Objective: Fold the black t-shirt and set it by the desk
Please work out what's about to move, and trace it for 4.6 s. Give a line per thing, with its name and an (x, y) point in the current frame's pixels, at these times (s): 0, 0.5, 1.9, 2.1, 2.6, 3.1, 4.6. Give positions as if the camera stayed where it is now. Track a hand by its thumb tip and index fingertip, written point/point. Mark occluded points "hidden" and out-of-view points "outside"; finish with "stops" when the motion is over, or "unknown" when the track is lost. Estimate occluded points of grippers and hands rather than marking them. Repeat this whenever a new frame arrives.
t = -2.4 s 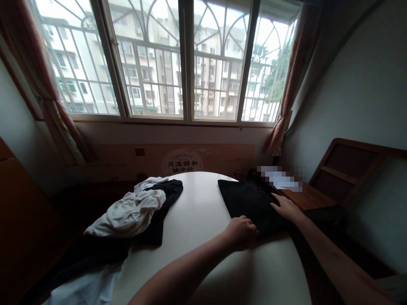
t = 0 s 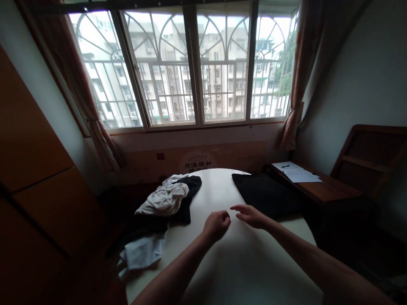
crumpled cream garment: (165, 198) (165, 198) (165, 198) (165, 198) (165, 198) (165, 198) (215, 199)
crumpled black garment: (181, 212) (181, 212) (181, 212) (181, 212) (181, 212) (181, 212) (184, 224)
left hand: (226, 219)/(229, 224) (214, 218)/(219, 218) (207, 220)/(214, 215) (207, 219)/(213, 214) (207, 220)/(213, 215) (206, 221)/(214, 217) (209, 207)/(210, 203)
right hand: (236, 216)/(230, 209) (230, 210)/(226, 208) (228, 210)/(224, 210) (227, 211)/(223, 211) (226, 210)/(223, 211) (226, 210)/(223, 211) (221, 223)/(225, 198)

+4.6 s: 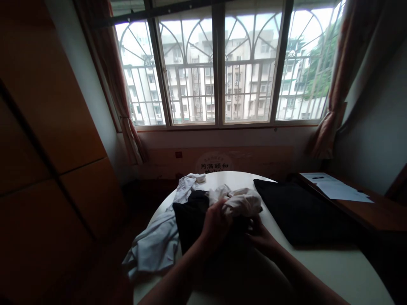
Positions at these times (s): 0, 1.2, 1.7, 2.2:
crumpled cream garment: (239, 204) (239, 222) (210, 194) (192, 194)
crumpled black garment: (200, 227) (210, 250) (195, 248) (180, 221)
pale blue-white shirt: (157, 241) (169, 225) (192, 234) (247, 256)
left hand: (229, 212)/(231, 208) (186, 195)/(184, 195) unknown
right hand: (242, 234)/(247, 204) (245, 271)/(240, 218) (208, 228)/(207, 206) unknown

